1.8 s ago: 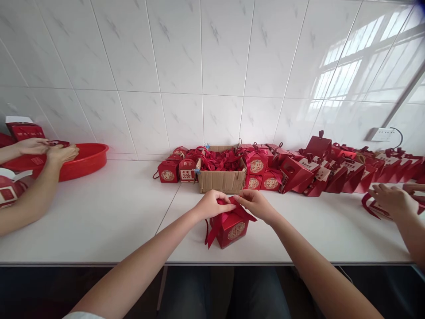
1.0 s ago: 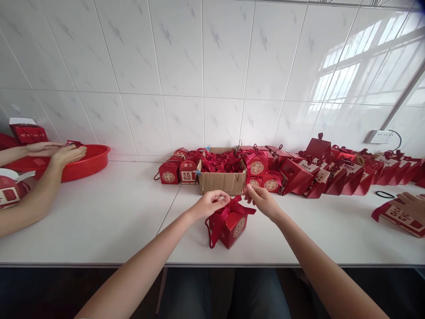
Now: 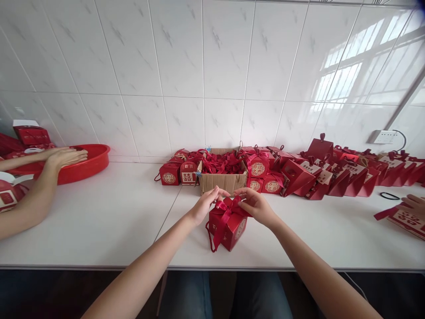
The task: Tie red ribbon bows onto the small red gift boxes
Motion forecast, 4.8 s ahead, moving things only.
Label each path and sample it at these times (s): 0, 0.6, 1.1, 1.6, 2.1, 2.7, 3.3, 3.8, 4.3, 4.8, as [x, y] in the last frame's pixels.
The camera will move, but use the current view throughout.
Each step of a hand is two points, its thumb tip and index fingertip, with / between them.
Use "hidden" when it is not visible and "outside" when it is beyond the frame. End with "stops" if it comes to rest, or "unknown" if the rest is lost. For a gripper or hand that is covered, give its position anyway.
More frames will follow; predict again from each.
left hand: [219, 186]/[230, 197] [219, 185]/[228, 197] [220, 185]/[224, 197] [219, 186]/[224, 196] [219, 183]/[225, 196] [226, 202]/[222, 194] [226, 205]/[222, 205] [230, 213]/[228, 214] [229, 216]/[227, 216] [224, 214]/[222, 194]
right hand: [238, 202]/[235, 194] [240, 204]/[233, 201] [234, 208]/[227, 198] [233, 209]/[226, 198] [228, 209]/[227, 206] [224, 213]/[224, 218] [226, 207]/[226, 206] [229, 203]/[230, 201] [231, 203]/[236, 205] [236, 204]/[237, 204]

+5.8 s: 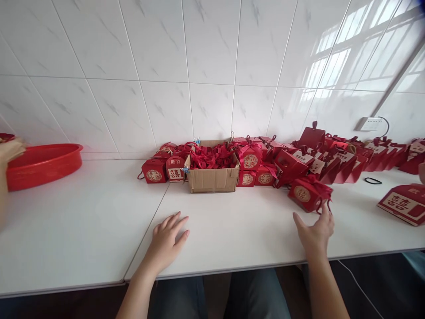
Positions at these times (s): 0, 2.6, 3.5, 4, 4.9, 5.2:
red gift box with tied bow: [307, 194] hidden [271, 157] stops
left hand: [186, 231]/[189, 219] [173, 198]/[170, 190] [173, 198]/[169, 193] [173, 198]/[169, 193] [172, 198]/[167, 192] [169, 186]/[148, 175]

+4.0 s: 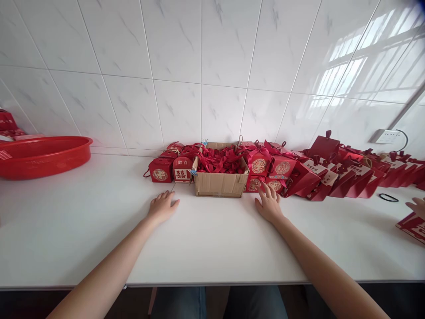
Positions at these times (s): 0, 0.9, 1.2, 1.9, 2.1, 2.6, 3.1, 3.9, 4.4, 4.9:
red gift box with cord loop: [161, 170] [161, 170] [161, 168] [157, 168] [155, 169] [151, 169] [162, 168] [226, 204] [229, 203] [229, 202]
red satin ribbon: hidden [249, 180] [248, 182] [247, 186] [246, 185] [244, 185] [246, 186] [247, 185] [246, 197] [220, 209]
left hand: [177, 199]/[174, 193] [177, 198]/[172, 191] [174, 185]/[154, 173] [168, 176]/[141, 170] [166, 177]/[140, 170] [158, 175]/[134, 175] [165, 182]/[147, 170] [217, 217]/[216, 187] [217, 213]/[212, 186] [220, 221]/[230, 217]
right hand: [258, 197]/[256, 186] [254, 184]/[258, 172] [253, 189]/[254, 177] [249, 200]/[247, 201] [250, 201]/[246, 200] [249, 201]/[244, 199] [249, 202]/[243, 200] [249, 194]/[249, 196] [246, 189]/[250, 199] [220, 246]/[228, 250]

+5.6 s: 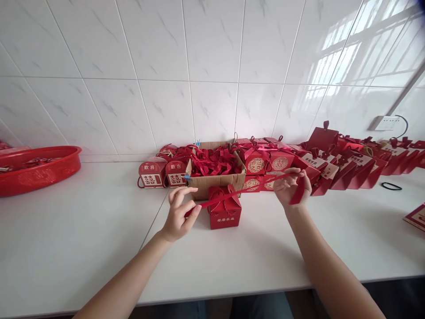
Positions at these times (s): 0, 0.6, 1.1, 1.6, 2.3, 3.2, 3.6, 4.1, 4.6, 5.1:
red gift box with cord loop: [224, 208] [224, 208] [224, 208] [224, 208] [224, 208] [224, 220] [225, 222] [223, 221] [221, 221] [224, 224]
red satin ribbon: [239, 192] [238, 185] [214, 185] [239, 237] [255, 247] [251, 248] [249, 249] [251, 249] [252, 248] [240, 252]
left hand: [197, 206]/[195, 215] [182, 195]/[181, 209] [153, 185]/[151, 199] [123, 210]/[141, 221] [220, 225]/[216, 221] [218, 212]/[234, 204] [219, 213]/[233, 202] [225, 205]/[230, 204] [215, 194]/[218, 197] [223, 210]/[232, 208]
right hand: [301, 173]/[303, 178] [300, 177]/[301, 170] [286, 175]/[288, 176] [289, 177]/[293, 171] [247, 191]/[246, 192] [241, 199]/[246, 198] [237, 200]/[243, 200] [234, 201]/[237, 200] [235, 197]/[237, 201] [233, 207]/[224, 196]

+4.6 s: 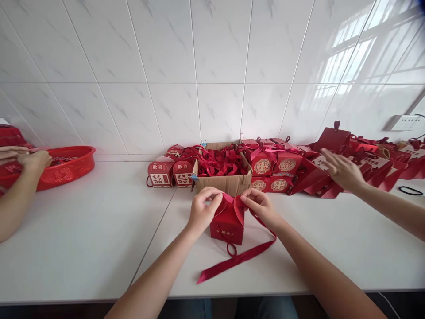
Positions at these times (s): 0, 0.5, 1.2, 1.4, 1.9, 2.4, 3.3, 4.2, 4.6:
red gift box with cord loop: [228, 221] [230, 224] [231, 223] [229, 221] [240, 222] [239, 223] [238, 219] [237, 220] [235, 222]
red satin ribbon: [259, 249] [247, 252] [246, 251] [247, 248] [248, 261] [248, 262] [253, 256] [258, 237] [257, 237]
left hand: [222, 194]/[224, 197] [230, 210]/[238, 208] [228, 208]/[228, 205] [225, 206]/[224, 206] [230, 203]/[229, 203] [233, 209]/[229, 201] [220, 199]/[219, 202] [215, 198]/[214, 198] [223, 201]/[218, 203]
right hand: [242, 197]/[244, 201] [239, 207]/[230, 196] [247, 200]/[246, 211] [249, 195]/[247, 209] [241, 202]/[246, 216] [238, 206]/[238, 217] [240, 201]/[237, 204] [243, 193]/[248, 195] [245, 191]/[252, 210]

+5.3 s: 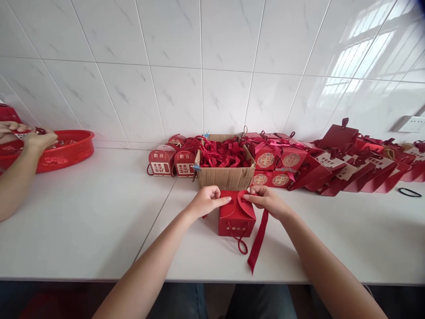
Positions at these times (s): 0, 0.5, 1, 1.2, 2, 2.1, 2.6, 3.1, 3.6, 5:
red satin ribbon: [262, 226] [262, 221] [264, 221] [266, 220] [265, 220] [266, 221] [266, 221] [265, 218] [264, 217] [233, 195]
left hand: [232, 198]/[216, 200] [224, 196]/[213, 200] [221, 199]/[209, 202] [220, 201]/[211, 206] [218, 207]/[206, 205] [216, 210]/[205, 206] [218, 204]/[206, 205] [218, 202]/[213, 206] [219, 202]/[214, 208] [188, 187]/[182, 197]
right hand: [245, 196]/[258, 199] [248, 190]/[263, 200] [245, 199]/[257, 204] [247, 199]/[259, 204] [252, 207]/[257, 214] [253, 209]/[258, 215] [251, 205]/[258, 212] [251, 201]/[259, 208] [251, 201]/[258, 208] [266, 195]/[275, 205]

